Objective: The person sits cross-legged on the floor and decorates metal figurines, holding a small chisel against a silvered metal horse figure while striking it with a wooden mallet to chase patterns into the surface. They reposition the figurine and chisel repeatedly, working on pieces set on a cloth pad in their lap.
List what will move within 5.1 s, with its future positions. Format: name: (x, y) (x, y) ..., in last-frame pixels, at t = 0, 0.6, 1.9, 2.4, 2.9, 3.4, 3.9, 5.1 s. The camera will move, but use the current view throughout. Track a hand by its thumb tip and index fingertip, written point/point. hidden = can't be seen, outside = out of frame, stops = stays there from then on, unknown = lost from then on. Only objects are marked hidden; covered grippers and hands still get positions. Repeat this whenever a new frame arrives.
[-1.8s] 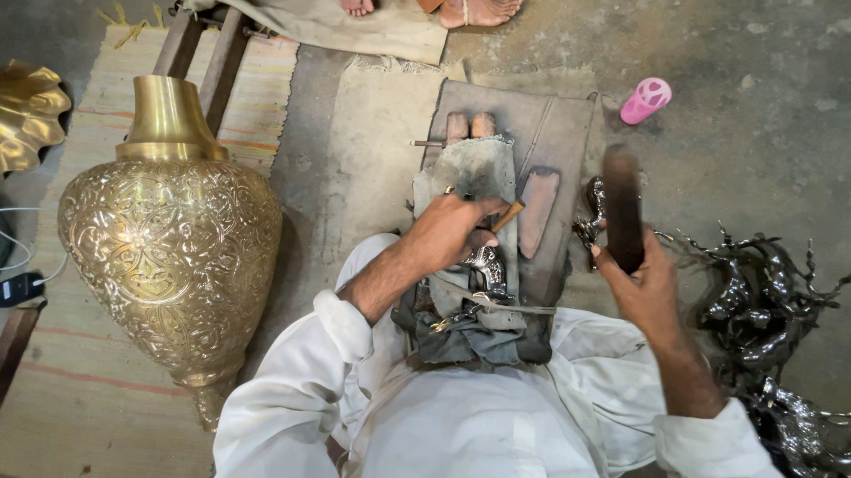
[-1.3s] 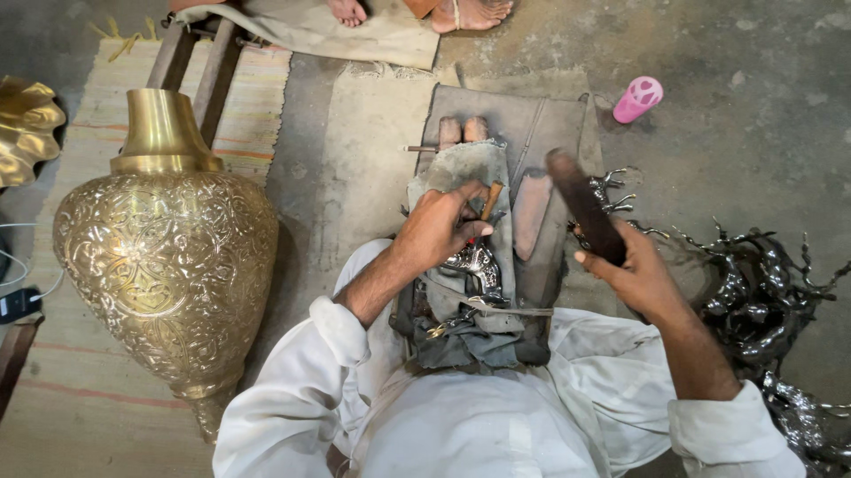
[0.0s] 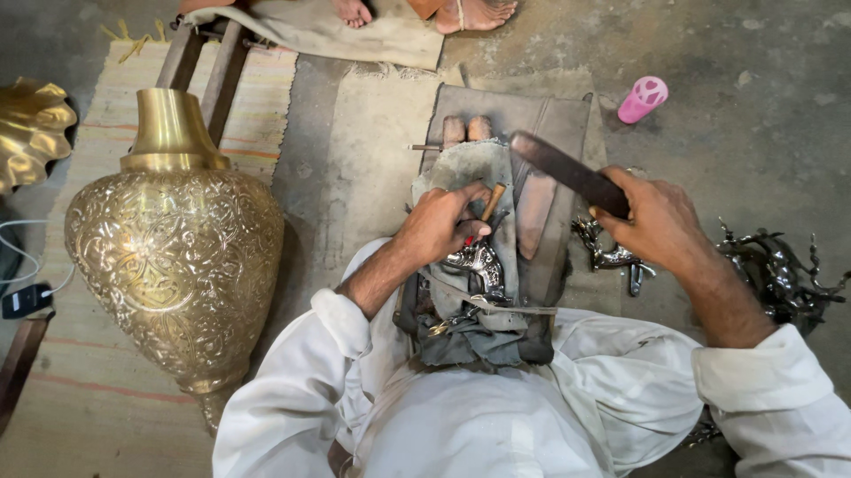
dark wooden mallet stick: (585, 182) (584, 189) (574, 225) (634, 167) (601, 219) (611, 202) (578, 228) (602, 201)
small chisel: (491, 207) (492, 209) (493, 222) stops
left hand: (488, 231)/(487, 199) (488, 233)/(490, 200) (488, 247)/(494, 211) (493, 243)/(493, 208) (494, 245)/(500, 212) stops
right hand: (595, 220)/(595, 188) (596, 229)/(599, 194) (571, 258)/(589, 244) (597, 205)/(612, 195) (601, 248)/(611, 223) (600, 249)/(609, 225) (569, 258)/(589, 244) (590, 235)/(606, 220)

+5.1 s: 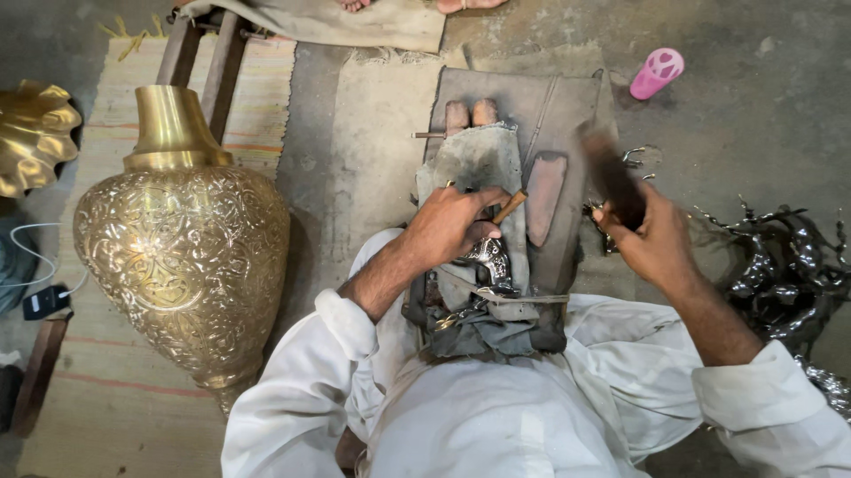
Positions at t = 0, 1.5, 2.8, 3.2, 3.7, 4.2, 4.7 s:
dark wooden mallet stick: (614, 183) (605, 219) (606, 242) (587, 239) (608, 223) (604, 229) (643, 206)
right hand: (602, 219)/(619, 202) (614, 243)/(617, 215) (617, 255)/(619, 235) (582, 266)/(593, 249) (611, 251)/(620, 229) (605, 245)/(620, 229) (604, 237)/(621, 226)

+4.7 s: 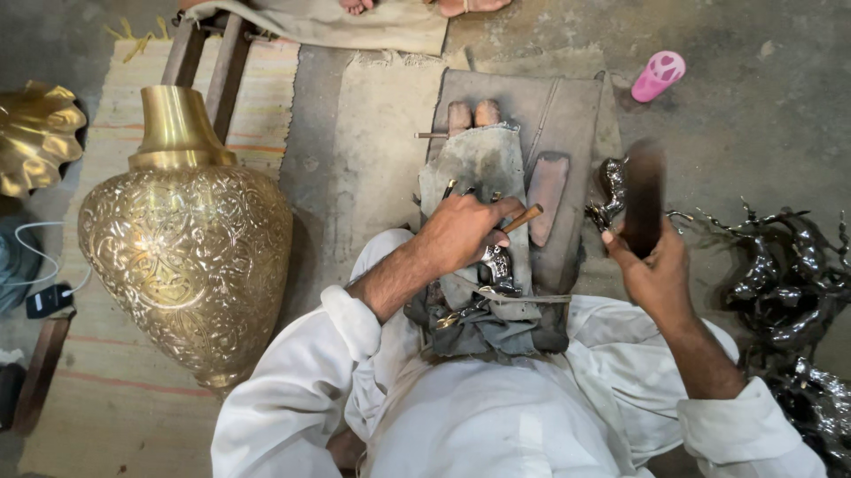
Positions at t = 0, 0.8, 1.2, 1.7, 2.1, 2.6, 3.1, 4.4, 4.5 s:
dark wooden mallet stick: (645, 207) (615, 242) (586, 261) (590, 225) (606, 219) (602, 202) (604, 206) (597, 178) (594, 184)
small chisel: (520, 220) (517, 228) (495, 193) (513, 208) (513, 206) (514, 204) (516, 205) (504, 199) (503, 199)
left hand: (507, 241)/(520, 210) (498, 248)/(514, 219) (492, 216)/(495, 179) (506, 234)/(513, 191) (504, 233)/(508, 199) (504, 232)/(512, 195) (507, 231)/(516, 197) (500, 225)/(499, 191) (501, 223)/(501, 189)
right hand: (606, 238)/(622, 227) (616, 252)/(628, 234) (596, 286)/(606, 264) (586, 256)/(598, 235) (606, 233)/(613, 205) (599, 230)/(610, 208) (599, 235)/(611, 217) (590, 218)/(600, 191) (597, 216)/(607, 185)

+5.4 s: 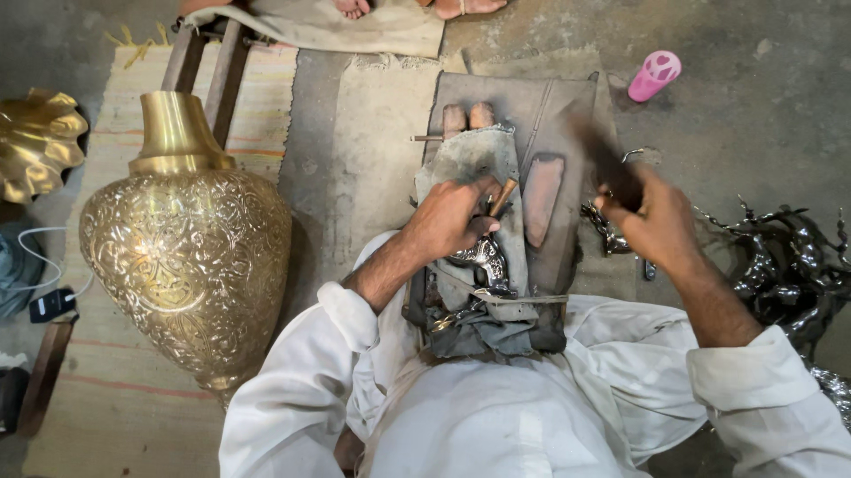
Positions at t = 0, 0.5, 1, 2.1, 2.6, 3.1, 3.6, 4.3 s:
dark wooden mallet stick: (609, 166) (640, 283) hidden hidden hidden hidden hidden hidden
small chisel: (501, 200) (382, 208) hidden hidden hidden hidden hidden hidden
grey cord strap: (497, 299) (497, 299) (480, 292) (489, 218) (471, 223) stops
left hand: (496, 226)/(497, 194) (399, 219)/(386, 198) (450, 245)/(443, 221) (448, 208)/(442, 191) (429, 208)/(425, 205) (434, 204)/(433, 199) (442, 201)/(437, 197) (435, 192)/(430, 189)
right hand: (598, 205)/(612, 179) (605, 280)/(610, 279) (548, 308)/(555, 295) (513, 226)/(523, 225) (504, 247)/(516, 225) (522, 244)/(526, 226) (525, 241)/(531, 225) (525, 244)/(532, 230)

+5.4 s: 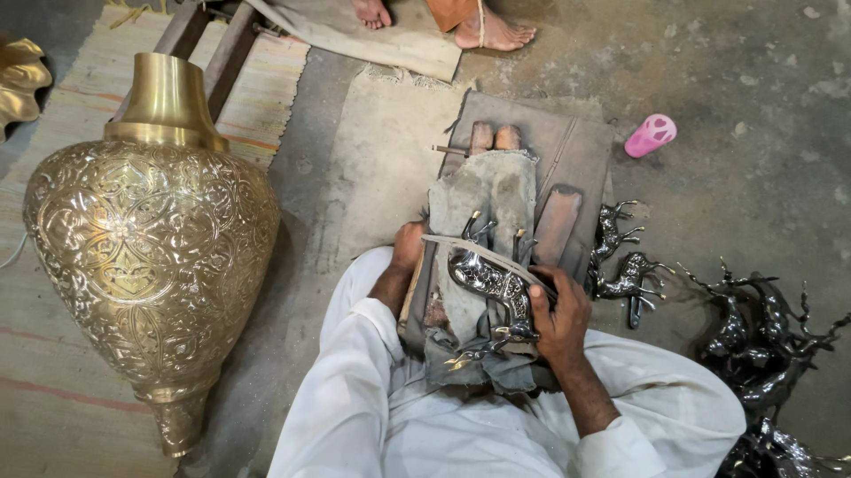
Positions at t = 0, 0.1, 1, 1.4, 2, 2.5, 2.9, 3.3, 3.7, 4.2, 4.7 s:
dark wooden mallet stick: hidden hidden hidden hidden hidden (630, 308) (606, 261) (610, 259) (631, 267) (630, 259) (629, 257)
small chisel: hidden hidden hidden hidden (415, 250) (471, 245) (490, 258) (490, 260) (490, 261) (495, 261) (500, 262)
grey cord strap: (487, 254) (487, 253) (499, 252) (505, 258) (527, 271) stops
left hand: (449, 213)/(444, 212) (452, 217)/(445, 213) (473, 244)/(451, 217) (398, 259)/(402, 242) (425, 258)/(422, 242) (474, 267)/(472, 242) (485, 275)/(488, 249) (480, 274)/(483, 253) (474, 274)/(487, 249) (476, 274)/(489, 251) (468, 273)/(494, 251)
right hand: (533, 282)/(538, 267) (533, 283)/(538, 268) (531, 277)/(535, 242) (566, 282)/(572, 262) (544, 288)/(529, 285) (619, 307)/(595, 287) (602, 298)/(618, 267) (629, 284)/(620, 238) (642, 292)/(627, 244) (636, 280)/(642, 246) (648, 286)/(647, 241)

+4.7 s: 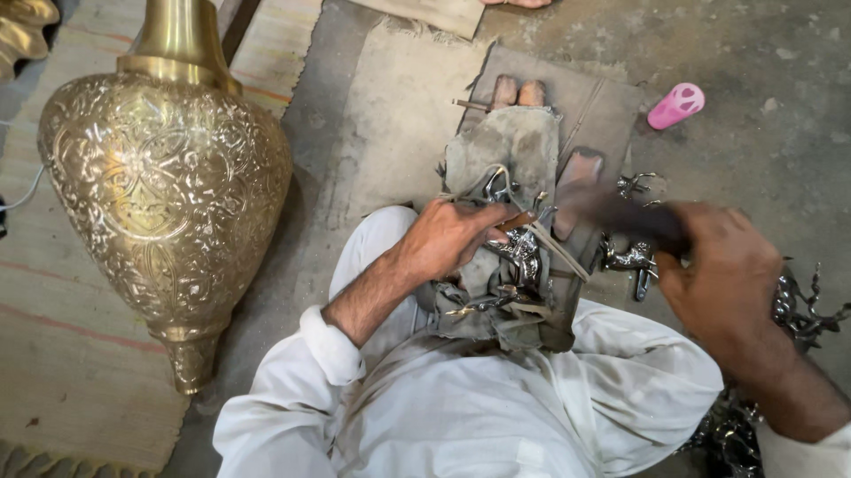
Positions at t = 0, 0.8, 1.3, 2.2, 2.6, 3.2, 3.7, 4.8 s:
dark wooden mallet stick: (645, 223) (653, 254) (616, 229) (660, 200) (664, 200) (645, 199) (632, 202) (662, 186)
small chisel: (513, 223) (493, 202) (484, 207) (484, 212) (487, 215) (499, 219) (484, 202) (489, 208)
left hand: (480, 233)/(508, 211) (469, 222)/(496, 195) (471, 224)/(483, 195) (470, 227)/(485, 205) (470, 225)/(489, 206) (474, 231)/(497, 209) (480, 222)/(485, 190) (474, 223)/(487, 195)
right hand: (662, 253)/(666, 207) (649, 277)/(649, 230) (607, 252)/(627, 218) (659, 217)/(641, 177) (666, 215)/(646, 180) (655, 217)/(654, 172) (631, 225)/(625, 182) (663, 202)/(646, 172)

